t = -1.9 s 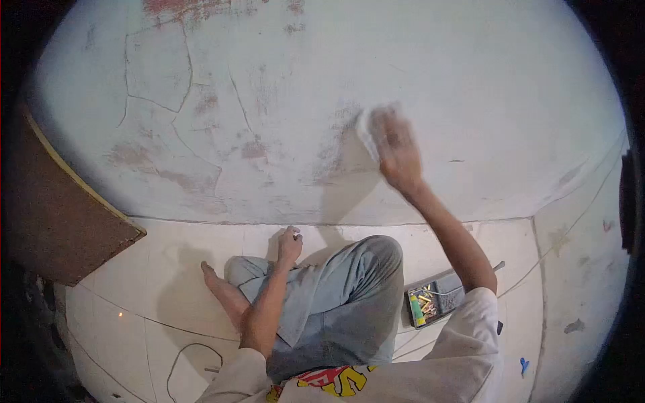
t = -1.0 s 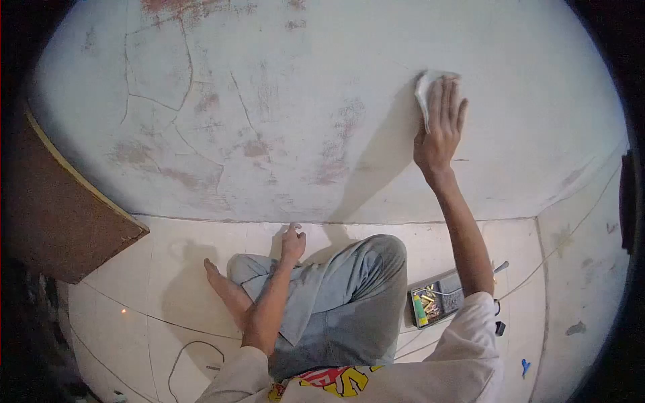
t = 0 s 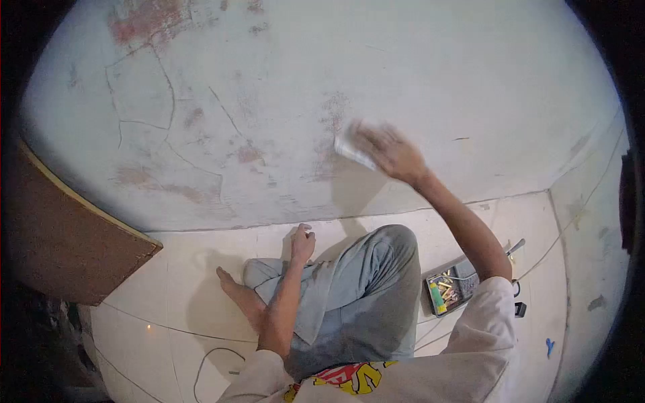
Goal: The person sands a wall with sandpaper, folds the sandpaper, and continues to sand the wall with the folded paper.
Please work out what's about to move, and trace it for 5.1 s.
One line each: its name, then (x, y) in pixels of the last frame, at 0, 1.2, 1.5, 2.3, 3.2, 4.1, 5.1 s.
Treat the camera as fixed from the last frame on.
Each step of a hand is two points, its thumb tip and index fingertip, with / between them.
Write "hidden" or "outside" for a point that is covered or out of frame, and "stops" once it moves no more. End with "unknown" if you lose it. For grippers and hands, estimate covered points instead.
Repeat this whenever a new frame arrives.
folded sandpaper sheet: (354, 145) (380, 96) (344, 179) (378, 105) (336, 184) (383, 102) (409, 60)
right hand: (374, 154)/(359, 135) (391, 115)/(382, 84) (364, 177)/(349, 158) (382, 130)/(375, 101) (354, 189)/(338, 173) (377, 124)/(371, 99) (398, 92)/(392, 62)

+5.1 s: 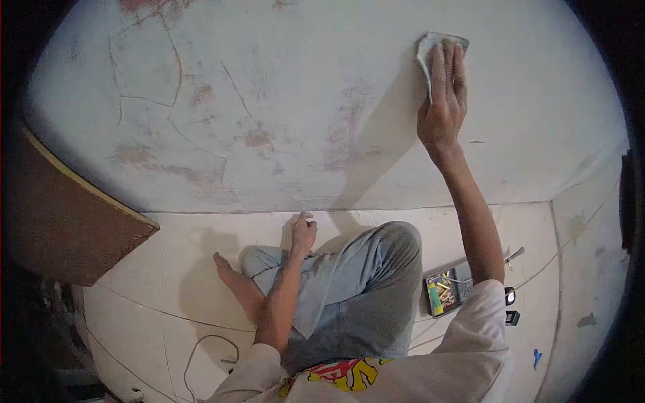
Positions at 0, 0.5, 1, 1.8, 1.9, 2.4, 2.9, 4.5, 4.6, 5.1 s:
folded sandpaper sheet: (438, 56) (407, 86) (378, 116) (433, 90) (355, 153) (327, 207) (325, 220) (336, 206) (334, 210) (332, 203)
left hand: (311, 219)/(309, 212) (312, 220)/(310, 213) (312, 220)/(310, 214) (310, 219)/(309, 214) (309, 220)/(308, 215) (305, 210)/(312, 209) (319, 214)/(315, 206) (374, 256)/(374, 236) (409, 278)/(414, 253) (325, 225)/(353, 207)
right hand: (423, 88)/(422, 56) (409, 112)/(401, 85) (395, 128)/(385, 106) (411, 116)/(424, 89) (364, 172)/(362, 147) (338, 199)/(334, 196) (333, 208)/(331, 209) (343, 200)/(342, 202) (339, 201)/(338, 203) (339, 201)/(337, 209)

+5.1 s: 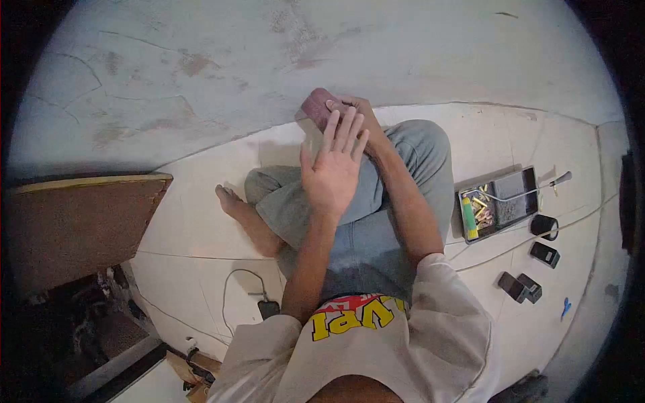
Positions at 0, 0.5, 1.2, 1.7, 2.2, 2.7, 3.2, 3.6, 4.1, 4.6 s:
folded sandpaper sheet: (321, 107) (333, 107) (315, 116) (314, 114) (303, 29) (316, 28) (319, 34) (319, 10) stops
left hand: (301, 139)/(340, 108) (274, 157)/(299, 129) (308, 116)/(304, 112) (321, 131)/(313, 103) (310, 45)/(311, 16) (323, 42)/(316, 10) (323, 51)/(322, 18) (324, 32)/outside (326, 26)/outside (324, 22)/outside
right hand: (329, 102)/(331, 113) (341, 96)/(337, 99) (333, 107)/(346, 109) (330, 112)/(331, 113) (345, 96)/(338, 99) (339, 102)/(338, 96) (340, 102)/(342, 95) (339, 107)/(343, 100) stops

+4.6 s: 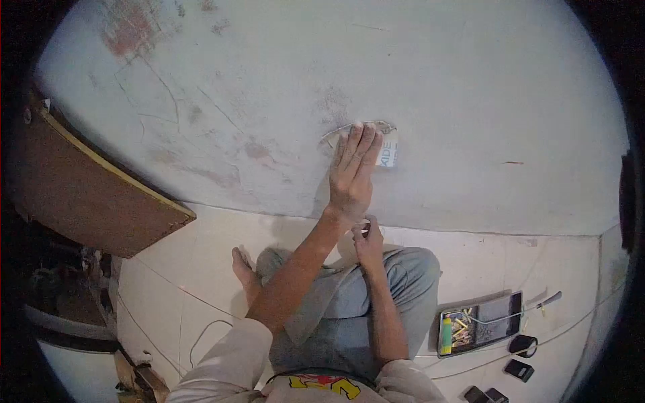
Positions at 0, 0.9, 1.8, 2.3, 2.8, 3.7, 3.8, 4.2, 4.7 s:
folded sandpaper sheet: (365, 145) (356, 174) (356, 157) (355, 145) (357, 148) (359, 153) (356, 153) (357, 128) (364, 145)
left hand: (363, 159)/(374, 135) (361, 183)/(363, 163) unknown
right hand: (355, 224)/(362, 216) (355, 224)/(360, 219) (370, 350)/(385, 337) (509, 202)/(538, 209) (537, 249)/(537, 215) (562, 220)/(564, 223) (557, 242)/(557, 223) (507, 233)/(504, 198) (457, 221)/(448, 213)

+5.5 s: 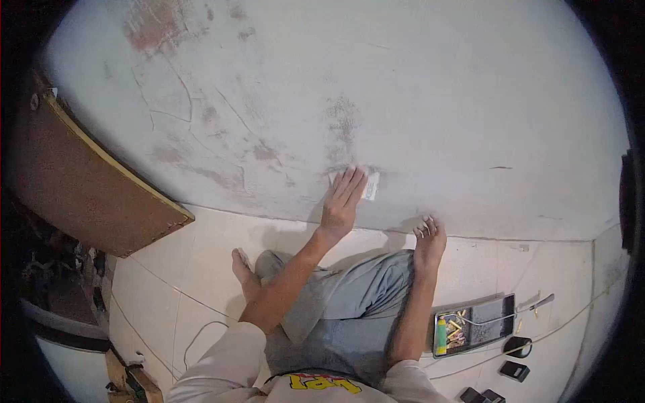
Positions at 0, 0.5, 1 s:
folded sandpaper sheet: (356, 183) (357, 183) (363, 167)

